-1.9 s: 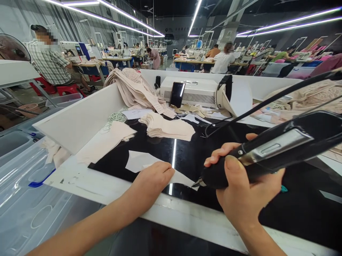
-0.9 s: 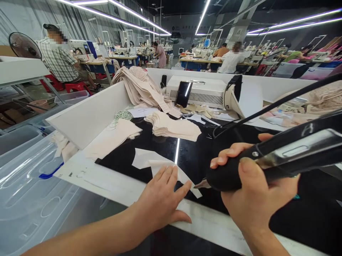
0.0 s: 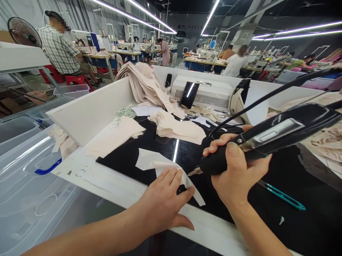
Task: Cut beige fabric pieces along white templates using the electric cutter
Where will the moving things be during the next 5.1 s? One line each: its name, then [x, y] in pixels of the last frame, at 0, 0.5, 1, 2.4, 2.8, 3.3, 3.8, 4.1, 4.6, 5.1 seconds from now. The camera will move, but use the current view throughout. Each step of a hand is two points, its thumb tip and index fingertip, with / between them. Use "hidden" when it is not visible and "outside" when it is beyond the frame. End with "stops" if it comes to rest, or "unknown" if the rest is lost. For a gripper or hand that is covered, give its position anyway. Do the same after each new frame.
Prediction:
black electric cutter: [265, 139] [265, 138] [265, 136] [251, 138] [251, 132] [327, 157] [323, 174] [318, 177] [308, 180] [288, 182]
beige fabric piece with white template: [167, 168] [166, 168] [165, 168] [165, 168] [171, 173] [166, 181] [164, 176] stops
left hand: [194, 232]/[192, 187] [190, 230]/[189, 188] [185, 231]/[187, 191] [185, 229]/[186, 190] [161, 179]/[171, 182] [163, 182]/[164, 191] [190, 201]/[187, 205] [189, 199]/[189, 200] [185, 196]/[189, 197] [185, 197]/[189, 197]
right hand: [220, 140]/[243, 133] [222, 140]/[241, 135] [223, 137]/[237, 136] [212, 140]/[228, 139] [219, 132]/[232, 132] [259, 158]/[275, 147] [259, 177]/[271, 156] [256, 176]/[275, 155] [255, 175]/[277, 156] [247, 177]/[278, 157]

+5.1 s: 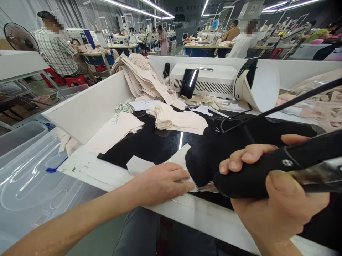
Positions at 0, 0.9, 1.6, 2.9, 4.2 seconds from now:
black electric cutter: [294, 167] [278, 143] [282, 141] [276, 137] [287, 131]
beige fabric piece with white template: [167, 167] [168, 168] [169, 180] [171, 180] [169, 193]
left hand: [187, 187]/[191, 187] [186, 187]/[194, 188] [195, 207]/[201, 189] [190, 192]/[194, 186] [179, 181]/[185, 175]
right hand: [248, 164]/[284, 140] [235, 140]/[264, 126] [230, 141]/[257, 126] [226, 138]/[254, 123] [228, 140]/[251, 123]

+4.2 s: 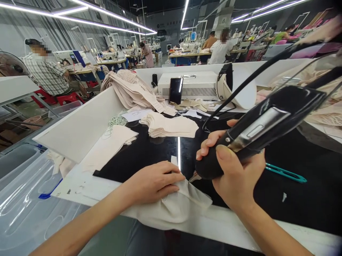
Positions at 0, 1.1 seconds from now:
black electric cutter: [256, 129] [234, 122]
left hand: [179, 188]/[184, 181] [182, 201]/[187, 184]
right hand: [211, 143]/[229, 125] [198, 133]/[214, 129]

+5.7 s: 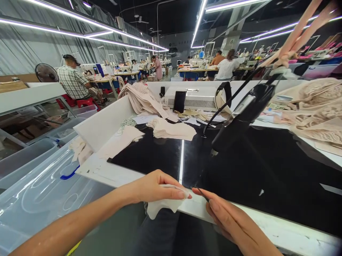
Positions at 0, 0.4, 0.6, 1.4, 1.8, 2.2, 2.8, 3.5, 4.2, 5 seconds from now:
teal thread snips: [207, 198] [195, 199] [191, 198] [187, 193] [186, 193] [185, 193] [184, 194] [184, 193] [185, 194] [216, 175]
left hand: [190, 198]/[189, 199] [187, 198]/[188, 201] [185, 197]/[188, 200] [181, 193]/[183, 200] [181, 192]/[181, 202] [182, 194]/[182, 204] [183, 195]/[181, 206] [183, 196]/[176, 207] [186, 199]/[171, 207] [188, 198]/[189, 202]
right hand: [208, 195]/[193, 192] [195, 199]/[183, 195] [192, 196]/[180, 194] [186, 189]/[178, 198] [186, 190]/[177, 196] [184, 191]/[176, 197] [184, 192]/[177, 199] [182, 191]/[174, 195] [185, 191]/[176, 196] unknown

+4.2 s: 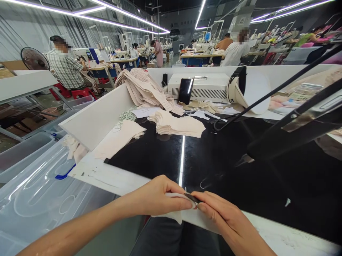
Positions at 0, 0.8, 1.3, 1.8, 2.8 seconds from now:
teal thread snips: [194, 200] [231, 179] [255, 165] stops
beige fabric piece with white template: [172, 211] [174, 206] [175, 185] [179, 125] [177, 125]
left hand: [197, 209]/[179, 217] [198, 207]/[198, 208] [196, 176]/[192, 176] [170, 107]/[169, 112] [165, 113]/[172, 112]

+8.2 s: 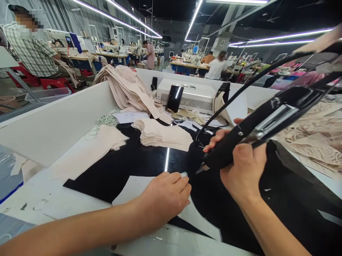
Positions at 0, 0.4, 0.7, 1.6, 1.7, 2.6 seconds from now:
black electric cutter: [259, 128] [252, 132] [257, 131] [251, 131] stops
right hand: [230, 135]/[237, 124] [223, 134]/[226, 127] [230, 136]/[226, 128] [227, 140]/[222, 136] [229, 139]/[223, 132] [224, 140]/[219, 134]

